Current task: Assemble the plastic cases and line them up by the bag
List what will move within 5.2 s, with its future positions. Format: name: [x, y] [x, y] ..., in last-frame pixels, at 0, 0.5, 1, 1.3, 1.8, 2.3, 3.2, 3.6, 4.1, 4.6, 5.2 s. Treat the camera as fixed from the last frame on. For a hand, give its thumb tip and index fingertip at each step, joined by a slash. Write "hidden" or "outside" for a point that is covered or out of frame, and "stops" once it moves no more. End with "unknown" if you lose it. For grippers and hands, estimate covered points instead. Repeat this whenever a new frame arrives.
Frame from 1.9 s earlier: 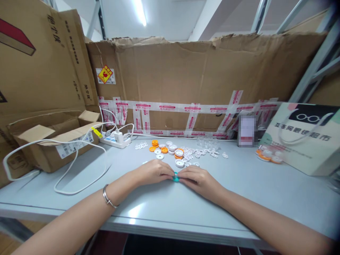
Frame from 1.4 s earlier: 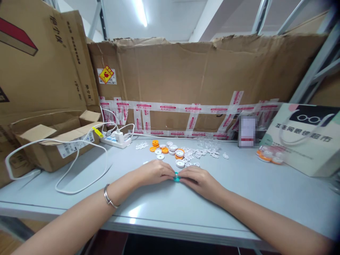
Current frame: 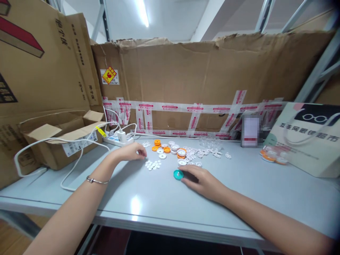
small white gear: hidden [149, 163] [148, 163] [148, 162] [177, 172] [177, 174] [179, 175] [180, 176] [176, 174] stops
small white gear: hidden hidden hidden hidden hidden hidden [150, 165] [150, 164] [184, 162] [183, 170] [180, 174]
left hand: [145, 158]/[146, 158] [148, 163]/[150, 162] [148, 164]/[148, 162] [145, 162]/[147, 162] [172, 173]/[176, 176] [172, 176]/[177, 180] [147, 166]/[150, 163] [148, 164]/[149, 164] [183, 162]/[186, 163] [179, 176]/[178, 165] [178, 180]/[177, 174]
right hand: [185, 179]/[177, 171] [186, 180]/[178, 173] [186, 181]/[177, 171] [186, 182]/[177, 171] [186, 180]/[179, 174] [186, 180]/[178, 174] [186, 180]/[177, 175] [187, 181]/[179, 175] [189, 172]/[185, 162] [187, 172]/[183, 173] [184, 176]/[180, 178]

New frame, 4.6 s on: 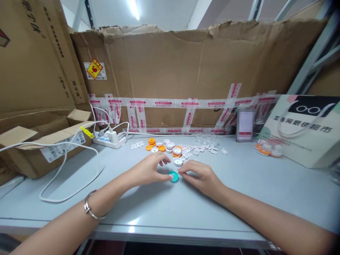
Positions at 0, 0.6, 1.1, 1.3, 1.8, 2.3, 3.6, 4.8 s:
white round housing: [178, 162] [178, 162] [178, 162] [178, 162] [178, 162] [175, 157] [172, 169] [172, 174]
small white gear: [178, 171] [175, 175] [175, 177] [175, 177] [174, 177] [173, 176] hidden hidden
left hand: [174, 178]/[173, 166] [174, 182]/[172, 175] [174, 183]/[172, 175] [174, 182]/[173, 175] [172, 182]/[172, 175] [172, 179]/[171, 169] [173, 173]/[173, 171] [174, 180]/[176, 172]
right hand: [183, 174]/[179, 174] [179, 178]/[175, 180] [181, 180]/[175, 181] [182, 179]/[176, 180] [182, 165]/[179, 165] [179, 157]/[177, 158] [173, 182]/[176, 165] [177, 181]/[173, 167]

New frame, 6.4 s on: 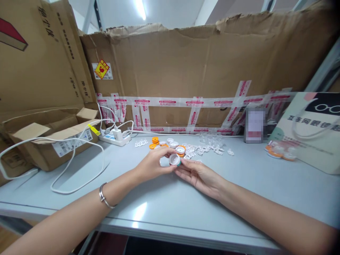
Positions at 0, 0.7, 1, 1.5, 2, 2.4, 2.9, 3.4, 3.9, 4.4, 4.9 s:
teal round cap: [177, 161] [180, 162] [181, 163] [179, 163] [179, 164] [179, 163] [179, 163] [178, 164] [178, 162] [178, 176] [175, 175]
white round housing: [174, 160] [177, 161] [177, 162] [176, 162] [175, 163] [175, 163] [175, 162] [175, 163] [176, 160] [176, 172] [175, 173]
left hand: [176, 167]/[179, 155] [179, 167]/[178, 158] [178, 167]/[179, 164] [178, 167]/[176, 161] [175, 168]/[177, 165] [177, 167]/[175, 160] [176, 167]/[176, 164] [176, 168]/[178, 162] [177, 164]/[181, 162] [175, 177]/[183, 171] [171, 181]/[184, 169]
right hand: [181, 160]/[177, 158] [182, 158]/[178, 157] [182, 159]/[179, 159] [181, 159]/[177, 159] [180, 159]/[177, 159] [180, 158]/[177, 159] [181, 158]/[177, 159] [180, 160]/[177, 159] [179, 165]/[176, 167] [182, 173]/[186, 172] [215, 145]/[214, 148]

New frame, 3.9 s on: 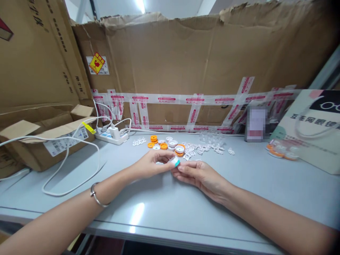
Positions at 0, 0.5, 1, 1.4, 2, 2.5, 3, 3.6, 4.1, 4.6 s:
teal round cap: [177, 164] [177, 178] stops
white round housing: [175, 161] [174, 174] [173, 175] stops
white lens holder frame: hidden hidden hidden [203, 150] [187, 156] [178, 160] [177, 157] [178, 159] [176, 158] [170, 151]
left hand: [176, 165]/[180, 163] [174, 179]/[182, 173] [170, 184]/[184, 170] [172, 185]/[184, 171] [178, 171]/[181, 156] [178, 166]/[184, 159] [177, 162]/[180, 152] [176, 157]/[180, 154] [180, 162]/[182, 156] [172, 154]/[175, 149]
right hand: [178, 167]/[175, 168] [182, 175]/[186, 174] [216, 145]/[215, 147] [204, 152]/[202, 151] [189, 152]/[189, 155] [181, 159]/[178, 160] [181, 161]/[179, 159] [182, 160]/[180, 156] [178, 163]/[181, 162] [204, 144]/[202, 142]

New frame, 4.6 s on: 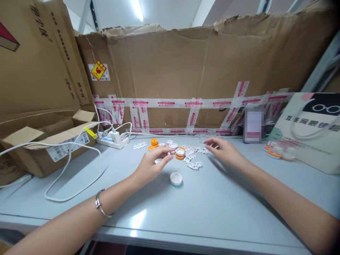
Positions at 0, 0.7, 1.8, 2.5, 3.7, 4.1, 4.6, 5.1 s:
white lens holder frame: [171, 154] [171, 156] [179, 169] [177, 168] [178, 167] [177, 166] [178, 166] [176, 163]
white perforated lens basket: hidden [204, 154] [182, 169] [181, 168] [181, 167] [179, 166] [180, 165] [180, 162]
left hand: [173, 157]/[176, 152] [174, 159]/[176, 152] [181, 170]/[187, 163] [181, 171]/[179, 168] [182, 170]/[182, 166] [181, 169]/[181, 167] [181, 169]/[183, 165] [180, 167]/[181, 160]
right hand: [204, 147]/[202, 145] [201, 149]/[200, 152] [182, 166]/[180, 162] [182, 166]/[181, 162] [183, 163]/[182, 160] [182, 164]/[181, 159] [182, 164]/[190, 161] [184, 162]/[188, 158]

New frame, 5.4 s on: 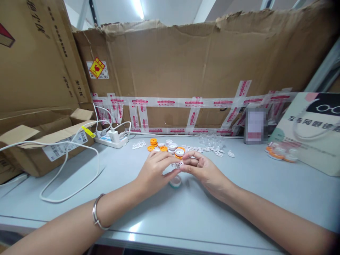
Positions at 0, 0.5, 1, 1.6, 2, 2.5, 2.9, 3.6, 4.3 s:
white lens holder frame: [176, 166] [178, 166] [173, 161] [174, 161] [173, 160] [174, 158] [174, 159] [173, 154] [171, 157]
white perforated lens basket: [181, 164] [182, 165] [176, 162] [176, 162] [172, 160] [174, 159] [173, 160] [172, 154] [169, 157]
white perforated lens basket: hidden hidden hidden [203, 148] [179, 159] [179, 157] [178, 159] [179, 154] [173, 157]
left hand: [180, 169]/[182, 164] [180, 169]/[182, 165] [173, 164]/[176, 160] [174, 164]/[176, 160] [177, 164]/[179, 159] [174, 161]/[176, 158] [175, 163]/[178, 159] [172, 157]/[174, 154] [172, 161]/[174, 156]
right hand: [182, 166]/[186, 159] [181, 167]/[186, 161] [209, 144]/[207, 143] [202, 148]/[200, 151] [182, 156]/[186, 156] [182, 159]/[184, 155] [182, 161]/[181, 157] [186, 156]/[186, 154] [210, 147]/[209, 148]

